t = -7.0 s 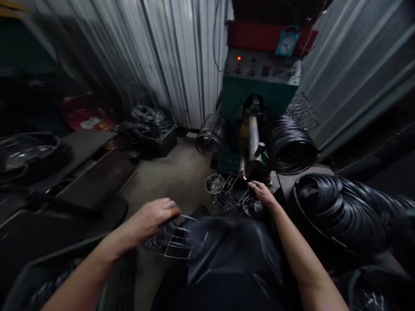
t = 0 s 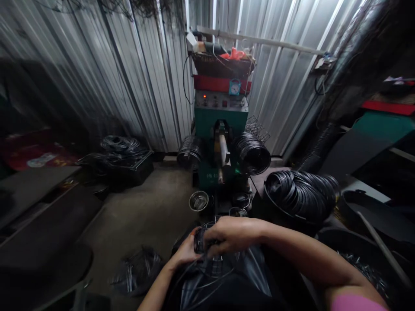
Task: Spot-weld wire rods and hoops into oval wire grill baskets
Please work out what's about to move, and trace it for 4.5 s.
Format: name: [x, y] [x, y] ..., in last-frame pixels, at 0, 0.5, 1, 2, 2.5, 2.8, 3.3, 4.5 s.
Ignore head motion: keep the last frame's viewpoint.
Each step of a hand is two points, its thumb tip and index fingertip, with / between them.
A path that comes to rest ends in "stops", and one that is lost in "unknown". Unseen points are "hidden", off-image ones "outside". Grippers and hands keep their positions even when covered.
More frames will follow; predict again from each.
round wire grill basket: [213, 257] [216, 243] [217, 244] [216, 245] [217, 246] [217, 245] [217, 244] [217, 239]
right hand: [209, 258]/[208, 257] [233, 220]/[234, 223] [235, 231]/[238, 235] [235, 243]/[232, 230] [235, 247]/[232, 231] [239, 235]/[237, 231] [236, 233]/[232, 229] [227, 225]/[224, 220]

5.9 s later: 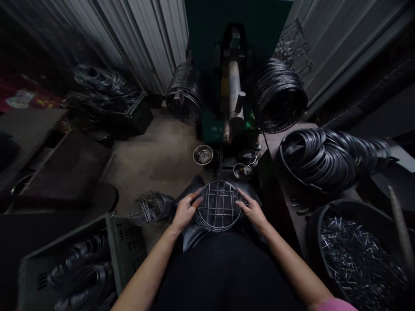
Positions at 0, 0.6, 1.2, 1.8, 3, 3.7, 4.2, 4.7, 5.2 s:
round wire grill basket: [218, 206] [218, 207] [218, 208] [218, 207] [217, 208] [221, 211] [227, 227] [228, 174] [229, 169]
bunch of short wire rods: hidden hidden hidden hidden [254, 197] [257, 193] [264, 207] [251, 187] [234, 172]
left hand: [203, 198]/[204, 191] [204, 198]/[204, 190] [200, 200]/[198, 199] [204, 198]/[200, 200] [204, 211]/[197, 188] [215, 195]/[213, 191] [216, 232]/[211, 192] [219, 186]/[214, 154] [222, 179]/[224, 152]
right hand: [236, 201]/[235, 189] [235, 203]/[235, 191] [240, 198]/[241, 204] [239, 201]/[241, 208] [248, 192]/[249, 186] [259, 186]/[259, 186] [260, 201]/[258, 198] [248, 195]/[246, 186] [232, 175]/[228, 171]

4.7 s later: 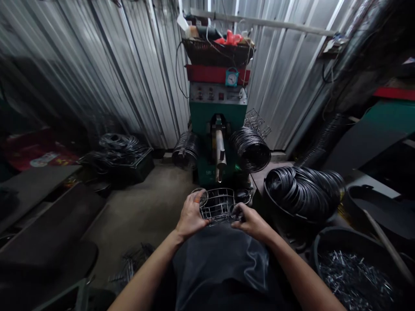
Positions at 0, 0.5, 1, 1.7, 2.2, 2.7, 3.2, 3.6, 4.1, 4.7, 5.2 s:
round wire grill basket: [217, 206] [220, 204] [218, 206] [218, 199] [221, 203] [219, 199] [216, 195] [218, 190] [215, 189] [212, 188] [219, 207]
bunch of short wire rods: [237, 215] [224, 206] [223, 207] hidden hidden hidden hidden hidden [245, 228] [249, 238] hidden
left hand: [211, 218]/[206, 191] [214, 213]/[215, 190] [213, 213]/[213, 189] [213, 207]/[212, 184] [216, 209]/[215, 188] [214, 204]/[214, 183] [216, 196]/[215, 178] [216, 191]/[213, 174] unknown
right hand: [235, 223]/[233, 215] [222, 209]/[219, 206] [221, 211]/[215, 208] [220, 206]/[215, 203] [222, 212]/[215, 209] [221, 206]/[215, 203] [221, 196]/[217, 195] [224, 197]/[225, 191] [243, 218]/[244, 217] [244, 232]/[243, 231] [229, 212]/[227, 207]

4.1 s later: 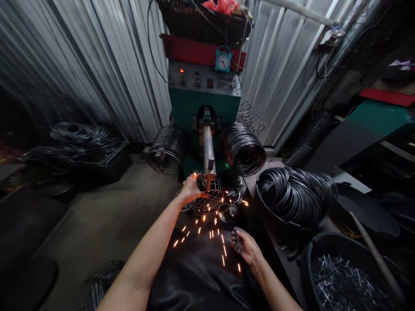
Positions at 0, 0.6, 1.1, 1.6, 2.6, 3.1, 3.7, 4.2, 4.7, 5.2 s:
round wire grill basket: [202, 197] [199, 195] [207, 223] [207, 216] [204, 201] [204, 196] [199, 195] [202, 212] [208, 225] [208, 224]
bunch of short wire rods: [237, 243] [241, 253] hidden hidden hidden [233, 237] [244, 230] [244, 245] [224, 226] hidden
right hand: [234, 230]/[236, 229] [235, 246]/[234, 245] [218, 229]/[216, 222] [210, 227]/[203, 220] [209, 201]/[205, 199] [231, 234]/[230, 229] [244, 224]/[243, 222] [239, 242]/[237, 240] [220, 239]/[219, 228] [213, 230]/[207, 229]

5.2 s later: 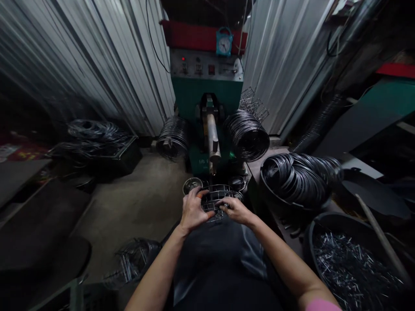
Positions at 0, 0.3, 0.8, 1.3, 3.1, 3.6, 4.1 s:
round wire grill basket: [216, 203] [215, 200] [212, 193] [212, 188] hidden [210, 191] [212, 199]
bunch of short wire rods: hidden hidden hidden hidden [246, 213] [239, 213] [221, 200]
left hand: [210, 211]/[208, 191] [208, 208]/[207, 189] [206, 199]/[205, 182] [208, 191]/[206, 177] unknown
right hand: [220, 207]/[215, 207] [218, 209]/[213, 206] [218, 201]/[210, 197] [218, 191]/[211, 189] [246, 207]/[246, 206] [234, 216]/[233, 211] [219, 201]/[214, 198]

